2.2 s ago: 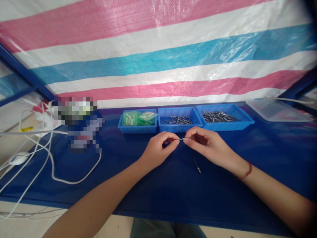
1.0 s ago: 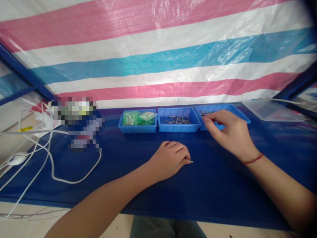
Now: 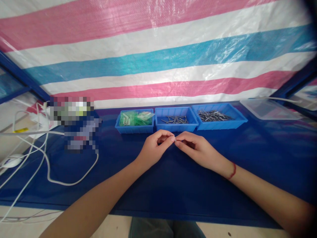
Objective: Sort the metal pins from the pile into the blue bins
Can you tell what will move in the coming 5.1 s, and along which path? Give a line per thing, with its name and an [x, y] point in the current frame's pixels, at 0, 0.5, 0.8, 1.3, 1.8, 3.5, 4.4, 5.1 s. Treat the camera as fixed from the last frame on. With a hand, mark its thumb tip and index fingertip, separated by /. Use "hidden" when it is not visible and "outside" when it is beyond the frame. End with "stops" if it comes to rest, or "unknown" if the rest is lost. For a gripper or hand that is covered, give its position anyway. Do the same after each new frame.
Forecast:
blue plastic bin: [135, 122] [135, 122] [135, 122] [135, 122] [135, 122] [135, 124] [134, 156] [120, 153]
bunch of small green bags: [136, 118] [136, 118] [136, 118] [136, 118] [136, 118] [135, 120] [134, 156] [120, 153]
single metal pin: [175, 139] [177, 137] [201, 114] hidden hidden hidden hidden hidden
left hand: [174, 139]/[174, 138] [174, 140]/[175, 140] [174, 143]/[175, 135] [176, 150]/[178, 149] [178, 151]/[179, 145] [127, 133]/[128, 130] [127, 172]/[128, 150] [116, 170]/[120, 153]
right hand: [177, 144]/[173, 145] [179, 140]/[179, 139] [203, 118]/[203, 120] [212, 112]/[215, 120] [169, 156]/[177, 159] [158, 225]/[151, 235] [158, 197]/[158, 155] [162, 203]/[150, 197]

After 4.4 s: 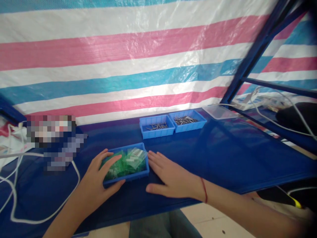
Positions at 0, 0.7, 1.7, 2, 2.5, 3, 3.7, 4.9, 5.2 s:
blue plastic bin: [125, 165] [111, 164] [173, 146] [177, 146] [201, 134] [130, 129] [124, 130] stops
bunch of small green bags: [126, 163] [112, 162] [154, 151] [157, 152] [171, 156] [171, 156] [171, 156] [170, 151] [165, 151]
left hand: [120, 179]/[120, 158] [108, 179]/[112, 163] [159, 156]/[152, 138] [163, 158]/[162, 149] [164, 165]/[160, 151] [128, 152]/[131, 139] [120, 140]/[130, 132] [154, 149]/[157, 144] [147, 146]/[146, 132]
right hand: [149, 193]/[147, 158] [153, 195]/[143, 193] [175, 157]/[169, 125] [182, 158]/[168, 128] [204, 146]/[191, 114] [197, 155]/[192, 125] [196, 165]/[191, 142] [185, 140]/[181, 129] [174, 151]/[171, 135]

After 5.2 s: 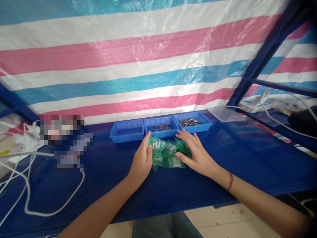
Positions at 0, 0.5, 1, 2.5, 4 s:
blue plastic bin: [161, 128] [159, 127] [185, 138] [179, 138] [158, 122]
small bunch of metal pins: [161, 128] [159, 127] [182, 137] hidden [171, 162]
left hand: [151, 146]/[151, 133] [160, 155]/[162, 148] [152, 145]/[155, 135] [167, 161]/[171, 155] [151, 138]/[151, 129]
right hand: [178, 152]/[176, 137] [172, 131]/[168, 131] [207, 139]/[196, 138] [163, 143]/[171, 144] [168, 126]/[162, 125]

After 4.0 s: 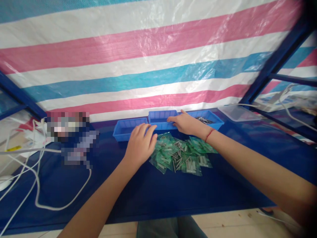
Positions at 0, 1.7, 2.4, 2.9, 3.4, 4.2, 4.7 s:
blue plastic bin: [204, 120] hidden [182, 137] [158, 146] [163, 145] [173, 144] [179, 142]
large bunch of metal pins: [204, 120] hidden [181, 139] [168, 142] [168, 143] [172, 150] [173, 150]
left hand: [158, 137]/[158, 128] [168, 186]/[171, 148] [172, 186]/[167, 141] [173, 178]/[169, 144] [171, 172]/[171, 146] [171, 168]/[171, 146] [173, 170]/[171, 149]

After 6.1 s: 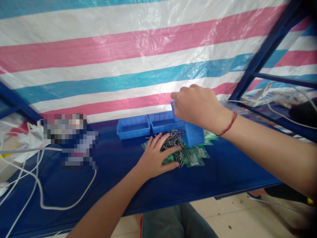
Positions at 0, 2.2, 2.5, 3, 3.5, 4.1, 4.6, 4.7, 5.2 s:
blue plastic bin: [190, 127] [196, 115] stops
right hand: [176, 102]/[177, 103] [210, 113]/[208, 109] [209, 113]/[209, 109] [209, 113]/[208, 110] [211, 110]/[212, 108] [198, 148]/[193, 133] [198, 147]/[194, 137] [199, 147]/[194, 137] [208, 143]/[201, 133]

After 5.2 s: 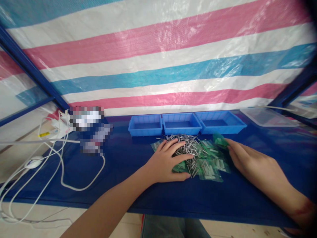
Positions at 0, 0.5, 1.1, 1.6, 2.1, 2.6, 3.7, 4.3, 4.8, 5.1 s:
bunch of small green bags: [206, 159] [204, 157] [191, 157] [191, 155] [187, 157] [192, 155] [188, 153] [190, 153] stops
large bunch of metal pins: [187, 150] [187, 150] [187, 150] [186, 155] [183, 150] [182, 146] [186, 157] [187, 157] [187, 157] [184, 158]
left hand: [190, 179]/[193, 158] [190, 179]/[194, 158] [190, 179]/[191, 158] [191, 170]/[190, 157] [182, 154]/[181, 153] [182, 153]/[179, 154] [168, 139]/[168, 138] [180, 170]/[174, 141] [185, 166]/[177, 139] [180, 130]/[178, 119]
right hand: [231, 154]/[223, 142] [232, 147]/[223, 132] [189, 150]/[185, 134] [191, 151]/[186, 138] [191, 163]/[190, 153] [184, 197]/[173, 181] [192, 150]/[187, 142] [208, 185]/[198, 153] [201, 171]/[198, 147] [192, 150]/[191, 141]

